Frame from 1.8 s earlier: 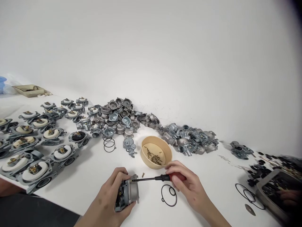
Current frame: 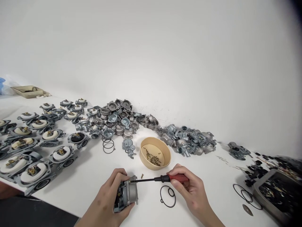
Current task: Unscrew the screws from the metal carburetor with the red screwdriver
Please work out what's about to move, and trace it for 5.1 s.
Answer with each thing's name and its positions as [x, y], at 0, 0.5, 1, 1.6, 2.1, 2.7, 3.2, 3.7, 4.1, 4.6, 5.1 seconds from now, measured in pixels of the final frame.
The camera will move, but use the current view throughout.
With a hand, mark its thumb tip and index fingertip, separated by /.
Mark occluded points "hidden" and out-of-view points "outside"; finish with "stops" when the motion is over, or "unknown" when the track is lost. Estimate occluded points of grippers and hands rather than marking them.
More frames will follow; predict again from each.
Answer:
metal carburetor: [126, 194] [126, 194] [126, 192] [125, 187] [126, 188] [124, 185] stops
red-handled screwdriver: [163, 179] [163, 179] [162, 176] [162, 172] [162, 184] [163, 172] [162, 172] [161, 172] [160, 172] [160, 172] [160, 176]
left hand: [128, 198]/[130, 182] [128, 196]/[130, 182] [127, 198]/[130, 177] [125, 196]/[125, 170] [130, 198]/[128, 173] [128, 189]/[125, 171] [125, 191]/[127, 172] [124, 192]/[126, 172] [123, 192]/[125, 172] [128, 186]/[126, 171] [126, 184]/[124, 170]
right hand: [172, 178]/[169, 176] [172, 177]/[170, 177] [171, 174]/[169, 173] [171, 168]/[169, 169] [173, 163]/[168, 173] [170, 169]/[169, 168] [168, 169]/[167, 169] [167, 170]/[165, 169] [167, 172]/[165, 168] [165, 174]/[163, 169] [168, 180]/[161, 174]

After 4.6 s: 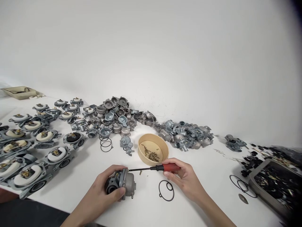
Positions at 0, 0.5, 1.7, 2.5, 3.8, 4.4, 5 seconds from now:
metal carburetor: [121, 183] [120, 183] [120, 185] [124, 190] [127, 189] [126, 191] [123, 188]
red-handled screwdriver: [157, 168] [157, 172] [156, 175] [167, 167] [169, 166] [172, 165] [173, 165]
left hand: [125, 183]/[124, 168] [123, 181]/[122, 168] [121, 192]/[124, 170] [122, 202]/[126, 172] [130, 195]/[126, 174] [128, 195]/[126, 168] [124, 188]/[127, 173]
right hand: [162, 170]/[161, 165] [165, 176]/[158, 170] [163, 175]/[157, 178] [173, 164]/[173, 167] [174, 160]/[176, 165] [180, 158]/[181, 164] [181, 157]/[182, 164]

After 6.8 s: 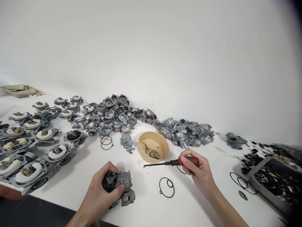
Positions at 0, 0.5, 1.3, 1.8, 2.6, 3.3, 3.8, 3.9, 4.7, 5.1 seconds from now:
red-handled screwdriver: [173, 163] [173, 163] [161, 173] [157, 173] stops
small brass screw: [144, 166] [144, 167] [126, 179] [124, 179] [125, 176] [125, 179] [125, 182] [125, 181] [126, 180] [125, 179]
left hand: [119, 183]/[115, 177] [120, 180]/[118, 175] [123, 175]/[127, 174] [123, 177]/[126, 175] [123, 177]/[126, 174] [123, 177]/[123, 175] [123, 178]/[123, 176] [123, 178]/[122, 177] stops
right hand: [181, 155]/[182, 162] [181, 155]/[182, 162] [174, 170]/[170, 169] [168, 170]/[165, 169] [166, 170]/[164, 168] [168, 170]/[164, 167] [169, 171]/[164, 168] [169, 171]/[164, 168] [170, 169]/[166, 168] [169, 169]/[166, 168]

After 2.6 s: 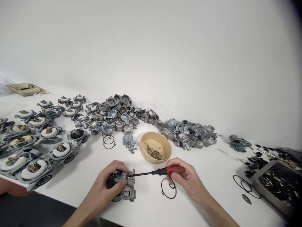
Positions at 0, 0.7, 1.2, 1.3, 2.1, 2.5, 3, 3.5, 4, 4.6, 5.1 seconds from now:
left hand: [126, 176]/[129, 174] [126, 176]/[126, 175] [126, 177]/[125, 176] [126, 177]/[125, 176] [126, 176]/[125, 177] [127, 176]/[124, 178] [127, 176]/[125, 179] [126, 177]/[126, 181] [127, 178]/[128, 181] [126, 177]/[127, 181] [127, 175]/[127, 178]
right hand: [169, 171]/[166, 169] [171, 170]/[167, 168] [172, 172]/[167, 169] [172, 172]/[167, 169] [173, 170]/[169, 169] [173, 169]/[168, 168] [173, 169]/[168, 168] [171, 167]/[166, 169] [173, 176]/[171, 175] [169, 175]/[166, 171] [165, 177]/[166, 173]

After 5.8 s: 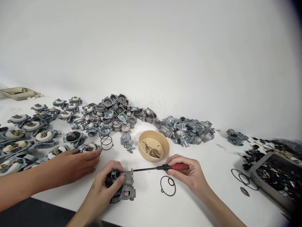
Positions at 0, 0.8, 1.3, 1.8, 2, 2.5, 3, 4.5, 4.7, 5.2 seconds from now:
red-handled screwdriver: [163, 168] [164, 167] [164, 165] [161, 168] [160, 168] [159, 169] [158, 169] stops
left hand: [123, 173]/[123, 173] [125, 178]/[124, 170] [121, 193]/[126, 170] [119, 192]/[124, 169] stops
right hand: [167, 170]/[168, 167] [167, 168]/[169, 167] [168, 164]/[169, 163] [164, 164]/[165, 166] [164, 164]/[164, 166] [163, 165]/[163, 166] [163, 168]/[162, 166] [163, 162]/[160, 168] [163, 168]/[160, 166] [164, 167]/[161, 164]

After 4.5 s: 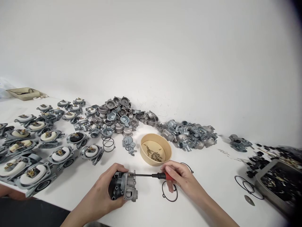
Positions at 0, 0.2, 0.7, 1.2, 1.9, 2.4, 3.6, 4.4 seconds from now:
right hand: [165, 166]/[162, 172] [165, 173]/[162, 170] [166, 171]/[163, 168] [167, 163]/[161, 170] [165, 170]/[165, 172] [166, 166]/[173, 180] [166, 172]/[168, 178] [165, 169]/[170, 184]

